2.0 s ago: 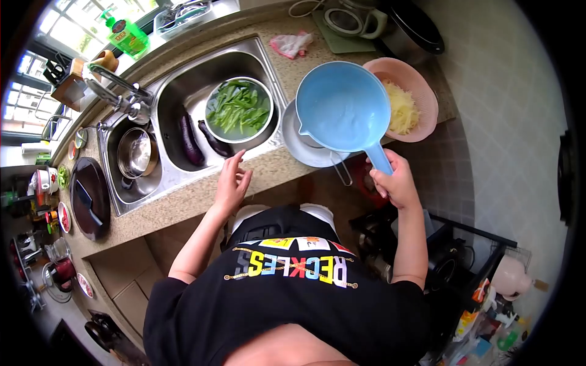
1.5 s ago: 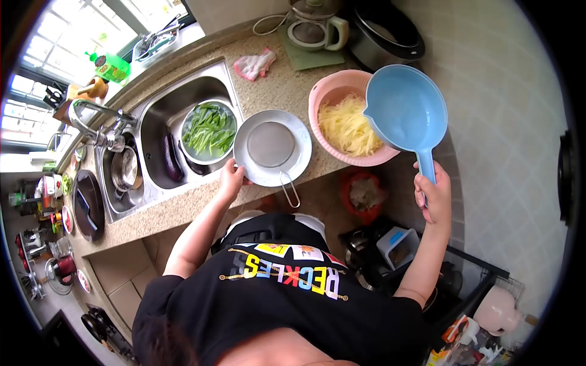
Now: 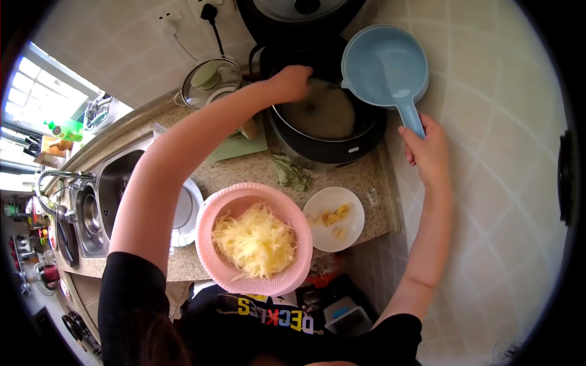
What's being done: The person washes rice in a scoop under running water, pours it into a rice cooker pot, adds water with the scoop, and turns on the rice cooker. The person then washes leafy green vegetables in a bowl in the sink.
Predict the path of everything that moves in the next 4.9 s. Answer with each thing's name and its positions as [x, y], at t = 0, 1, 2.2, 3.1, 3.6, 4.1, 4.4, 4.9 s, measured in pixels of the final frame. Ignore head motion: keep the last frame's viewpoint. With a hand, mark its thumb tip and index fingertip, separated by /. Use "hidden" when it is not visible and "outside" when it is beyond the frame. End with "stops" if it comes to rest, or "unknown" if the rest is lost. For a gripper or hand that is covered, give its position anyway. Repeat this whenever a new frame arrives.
blue plastic water scoop: [385, 68] [374, 73] [394, 70] [384, 52] [355, 61] [97, 190] [76, 224] [95, 231]
left hand: [308, 88]/[308, 77] [312, 106]/[313, 107] [330, 129]/[329, 127] [235, 95]/[249, 80] [132, 166]/[132, 151] [105, 229]/[104, 220] [112, 245]/[113, 238] [96, 240]/[108, 232]
right hand: [403, 128]/[404, 122] [398, 134]/[399, 125] [413, 136]/[411, 128] [405, 119]/[408, 111] [389, 145]/[386, 130] [138, 252]/[139, 230] [101, 260]/[102, 246] [109, 264]/[108, 253]

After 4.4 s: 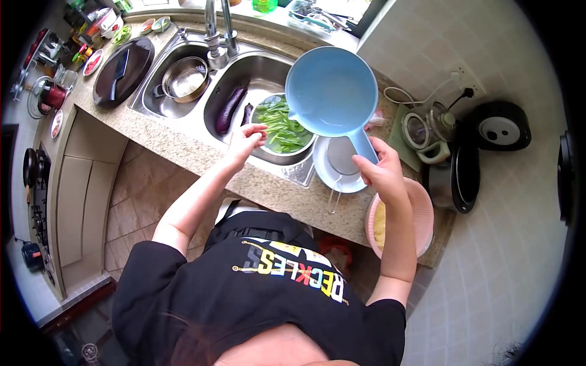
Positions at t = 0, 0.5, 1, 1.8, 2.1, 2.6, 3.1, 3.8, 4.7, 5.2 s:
blue plastic water scoop: [331, 92] [277, 107] [256, 108] [253, 105] [265, 102] [281, 106] [353, 114] [488, 183] [499, 188] [381, 134]
left hand: [261, 134]/[266, 128] [246, 111]/[262, 117] [245, 126]/[247, 122] [248, 122]/[245, 121] [258, 118]/[258, 114] [258, 116]/[259, 112] [246, 119]/[246, 120] [257, 131]/[258, 128] [257, 156]/[255, 150] [243, 155]/[244, 141]
right hand: [356, 158]/[356, 145] [298, 157]/[301, 146] [461, 161]/[457, 152] [453, 176]/[454, 180] [470, 174]/[468, 173] [318, 149]/[319, 138] [367, 172]/[365, 168] [473, 207]/[477, 205] [478, 215]/[477, 211] [379, 172]/[376, 169]

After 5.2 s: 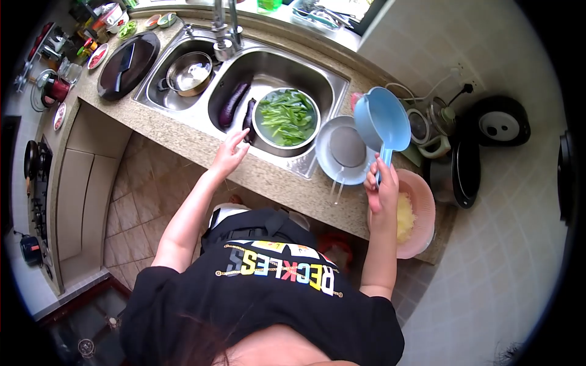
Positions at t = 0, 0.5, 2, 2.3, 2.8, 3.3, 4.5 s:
blue plastic water scoop: [383, 121] [375, 89] [376, 94] stops
steel pot with black handles: [190, 74] [190, 74] [188, 71] [183, 70] [166, 58] [168, 64] [177, 58]
left hand: [247, 144]/[247, 130] [170, 154]/[171, 142] [184, 94]/[188, 92] [177, 91]/[181, 90] [157, 83]/[163, 80] [158, 90]/[165, 89] [190, 80]/[192, 82]
right hand: [381, 159]/[378, 157] [357, 92]/[355, 96] [188, 103]/[192, 102] [185, 103]/[187, 102] [191, 74]/[201, 79] [182, 82]/[199, 75] [172, 69]/[185, 41]

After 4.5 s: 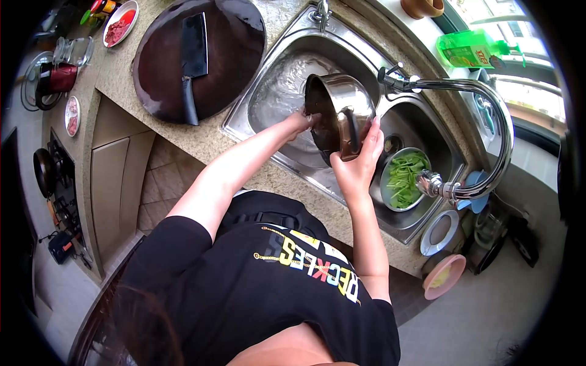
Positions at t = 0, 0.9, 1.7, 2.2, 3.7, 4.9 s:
steel pot with black handles: [340, 116] [339, 122] [311, 98] [317, 90] [322, 94] [322, 94]
left hand: [324, 118]/[320, 111] [302, 128]/[309, 117] [277, 117]/[257, 109] [299, 56]/[300, 44] [313, 31]/[313, 32] [331, 186]/[337, 181]
right hand: [343, 154]/[379, 119] [353, 152]/[388, 128] [343, 109]/[340, 105] [344, 99]/[342, 95] [324, 150]/[345, 137] [464, 278]/[468, 273]

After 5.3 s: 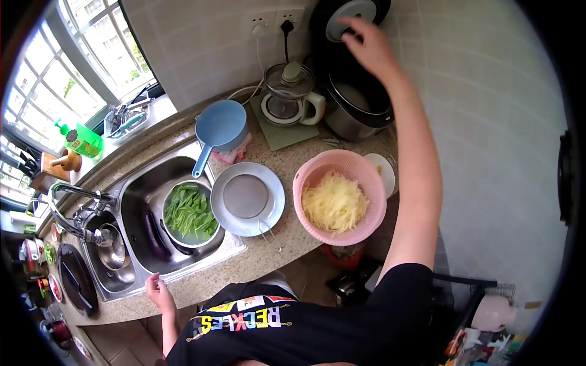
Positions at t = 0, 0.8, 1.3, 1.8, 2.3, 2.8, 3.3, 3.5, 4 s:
rice cooker lid: [350, 20] [350, 20] [350, 20] [350, 20] [350, 20] [350, 20] [353, 17] [363, 33] [367, 82]
left hand: [159, 280]/[159, 276] [183, 270]/[185, 266] [185, 255]/[187, 252] [186, 252]/[188, 249] [189, 251]/[190, 248] [188, 251]/[189, 249] [188, 262]/[190, 259] [189, 264]/[191, 261] [191, 252]/[193, 250]
right hand: [343, 36]/[338, 21] [377, 32]/[374, 30] [364, 110]/[361, 111] [356, 97]/[347, 95] [354, 100]/[349, 100] [369, 58]/[373, 60] outside [350, 22]/[362, 10] [358, 123]/[375, 106]

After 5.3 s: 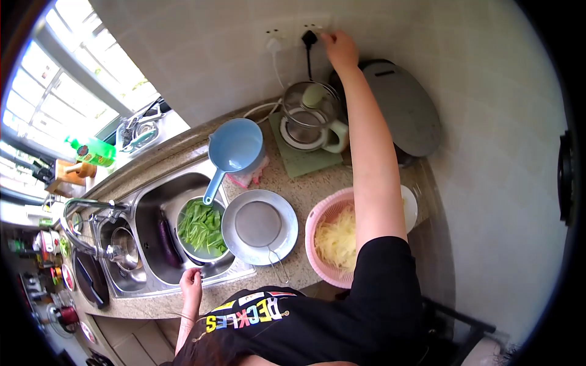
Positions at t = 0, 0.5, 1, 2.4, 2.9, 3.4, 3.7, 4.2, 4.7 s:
left hand: [198, 273]/[200, 272] [206, 268]/[207, 267] [209, 272]/[209, 270] [202, 283]/[202, 280] [166, 309]/[163, 303] [143, 328]/[141, 324] [135, 320]/[133, 315] [126, 301]/[126, 297] [124, 288]/[124, 285]
right hand: [323, 37]/[332, 41] [443, 141]/[440, 132] [436, 155]/[432, 138] [367, 183]/[362, 168] [205, 306]/[198, 299] [164, 317]/[160, 312] [154, 302]/[151, 298] [148, 284]/[147, 280] [186, 254]/[169, 238]

